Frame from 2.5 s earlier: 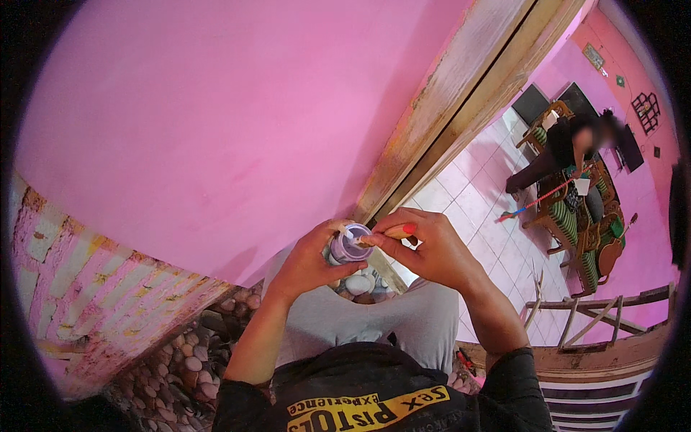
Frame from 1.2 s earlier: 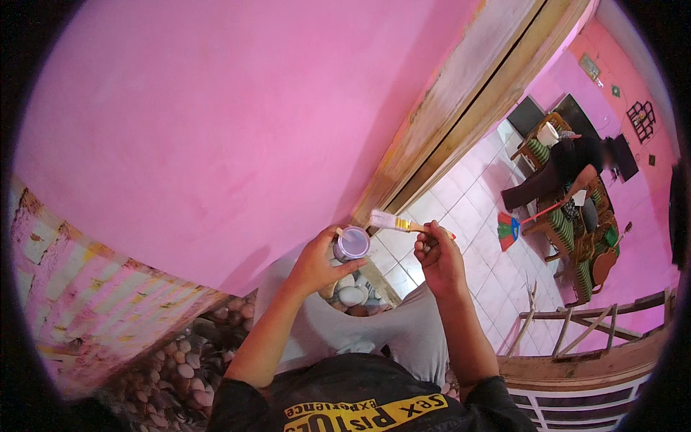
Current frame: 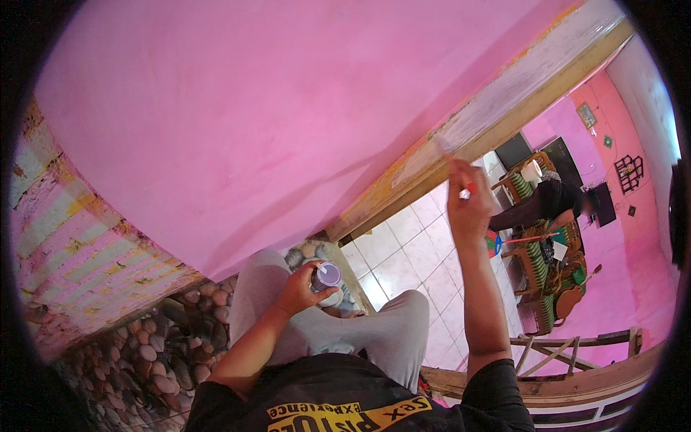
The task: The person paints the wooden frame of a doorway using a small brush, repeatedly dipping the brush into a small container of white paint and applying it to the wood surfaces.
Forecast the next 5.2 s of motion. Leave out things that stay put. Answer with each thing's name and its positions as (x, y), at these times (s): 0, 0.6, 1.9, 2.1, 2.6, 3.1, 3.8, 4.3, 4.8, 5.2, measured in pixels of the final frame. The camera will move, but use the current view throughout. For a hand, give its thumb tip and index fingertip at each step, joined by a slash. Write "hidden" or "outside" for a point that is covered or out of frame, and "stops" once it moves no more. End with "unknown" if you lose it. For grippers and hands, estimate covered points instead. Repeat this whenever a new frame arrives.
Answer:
small wooden-handled paintbrush: (453, 164) (467, 161) (561, 85) (472, 142) (570, 69) (507, 112) (520, 108) (383, 209) (397, 201) (427, 182)
right hand: (453, 172)/(455, 164) (468, 167)/(470, 162) (556, 98)/(562, 81) (466, 157)/(465, 147) (575, 70)/(574, 70) (501, 136)/(502, 120) (511, 128)/(516, 111) (380, 219)/(382, 211) (396, 208)/(396, 204) (423, 185)/(424, 179)

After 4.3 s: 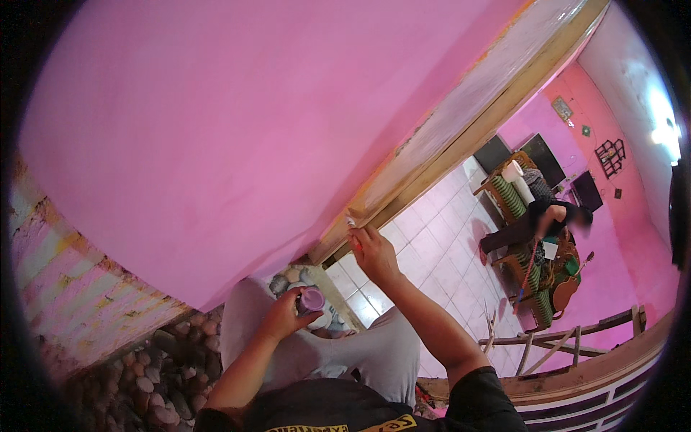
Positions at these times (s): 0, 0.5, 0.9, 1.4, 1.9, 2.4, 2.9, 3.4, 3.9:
small paint container: (310, 301) (312, 301) (310, 301) (311, 302) (312, 301) (310, 301) (312, 302) (309, 283) (310, 277)
small wooden-handled paintbrush: (354, 229) (367, 219) (393, 198) (380, 215) (355, 235) (426, 192) (359, 232) (342, 255) (331, 255)
left hand: (322, 314)/(308, 289) (323, 314)/(310, 289) (321, 313)/(307, 290) (324, 315)/(310, 289) (324, 314)/(311, 289) (321, 315)/(308, 291) (324, 316)/(310, 291) (322, 298)/(305, 272) (323, 294)/(306, 260)
right hand: (352, 239)/(353, 231) (367, 226)/(366, 222) (389, 200)/(390, 194) (377, 218)/(379, 212) (354, 238)/(356, 233) (419, 203)/(424, 200) (357, 238)/(357, 231) (344, 261)/(342, 255) (331, 261)/(326, 256)

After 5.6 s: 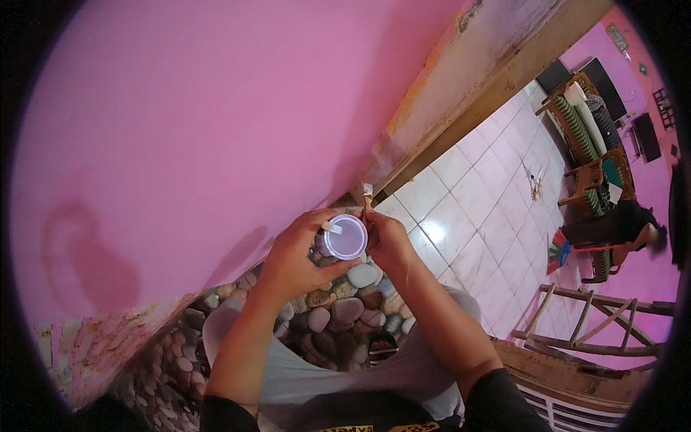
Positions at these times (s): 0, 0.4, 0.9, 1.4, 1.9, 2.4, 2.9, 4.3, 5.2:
small paint container: (343, 238) (329, 236) (336, 233) (336, 237) (335, 232) (332, 223) (333, 223) (320, 240) (318, 241)
small wooden-handled paintbrush: (368, 203) (419, 187) (384, 234) (363, 237) (373, 231) (377, 228) (387, 226) (345, 216) (357, 208)
left hand: (353, 262)/(334, 214) (342, 262)/(324, 215) (343, 254)/(331, 212) (343, 258)/(335, 217) (343, 253)/(333, 212) (342, 245)/(327, 203) (343, 245)/(329, 202) (332, 264)/(318, 215) (332, 266)/(318, 218)
right hand: (369, 210)/(359, 209) (445, 210)/(436, 200) (410, 230)/(403, 228) (370, 230)/(370, 233) (394, 220)/(388, 224) (409, 221)/(394, 224) (417, 226)/(400, 229) (344, 225)/(338, 223) (355, 210)/(348, 210)

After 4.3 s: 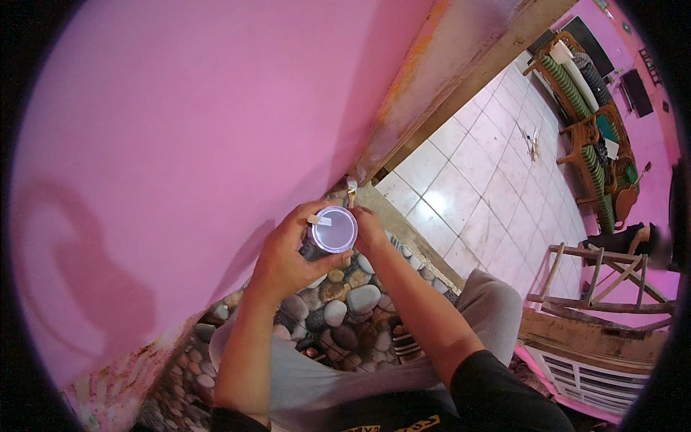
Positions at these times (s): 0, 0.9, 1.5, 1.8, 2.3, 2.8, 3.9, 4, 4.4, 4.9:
small wooden-handled paintbrush: (352, 199) (363, 189) (366, 181) (357, 196) (404, 149) (364, 196) (355, 203) (352, 201) (356, 202) (360, 198)
left hand: (349, 257)/(327, 203) (350, 260)/(328, 207) (346, 253)/(326, 203) (350, 251)/(330, 201) (349, 251)/(329, 200) (348, 250)/(328, 201) (343, 262)/(325, 213) (343, 265)/(325, 214) (345, 267)/(327, 215) (342, 271)/(325, 217)
right hand: (352, 208)/(344, 207) (362, 192)/(354, 193) (366, 183)/(355, 183) (357, 206)/(350, 206) (403, 165)/(394, 157) (366, 206)/(361, 206) (357, 210)/(349, 214) (354, 207)/(348, 210) (358, 208)/(349, 212) (362, 202)/(352, 206)

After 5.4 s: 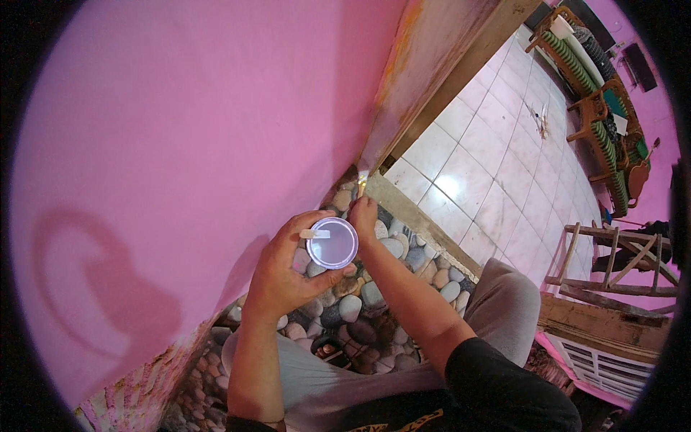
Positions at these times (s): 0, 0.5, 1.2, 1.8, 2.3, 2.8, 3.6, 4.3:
small paint container: (331, 243) (326, 241) (327, 229) (329, 231) (328, 228) (327, 228) (328, 230) (332, 230)
small wooden-handled paintbrush: (362, 189) (365, 175) (421, 105) (378, 168) (429, 113) (432, 129) (466, 111) (463, 103)
left hand: (351, 271)/(328, 217) (346, 267)/(322, 214) (344, 254)/(322, 206) stops
right hand: (362, 194)/(354, 198) (362, 180)/(356, 182) (409, 138)/(403, 122) (378, 173)/(372, 174) (427, 134)/(421, 124) (438, 150)/(428, 137) (470, 146)/(458, 128) (483, 124)/(470, 102)

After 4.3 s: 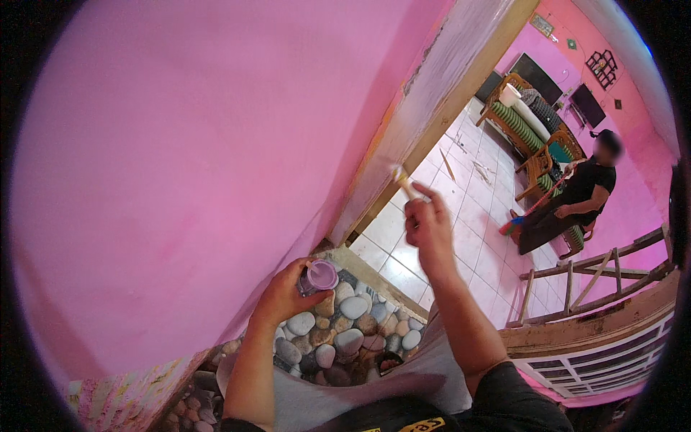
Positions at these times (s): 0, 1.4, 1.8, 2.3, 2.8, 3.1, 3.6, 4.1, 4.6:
small paint container: (320, 276) (321, 278) (331, 272) (349, 271) (352, 272) (348, 274) (352, 267) (420, 259) (640, 201)
small wooden-handled paintbrush: (407, 188) (407, 208) (423, 213) (410, 260) (386, 272) (378, 273) (396, 252) (529, 211) hidden
left hand: (331, 295)/(315, 262) (332, 297)/(317, 265) (343, 290)/(327, 257) (359, 287)/(348, 255) (362, 289)/(350, 257) (359, 293)/(351, 261) (367, 284)/(348, 251) (449, 282)/(410, 236) (653, 252)/(613, 154)
right hand: (419, 200)/(412, 187) (425, 221)/(422, 209) (455, 213)/(441, 212) (427, 258)/(420, 257) (390, 271)/(391, 267) (376, 277)/(374, 269) (395, 254)/(393, 251) (540, 223)/(522, 216) unknown

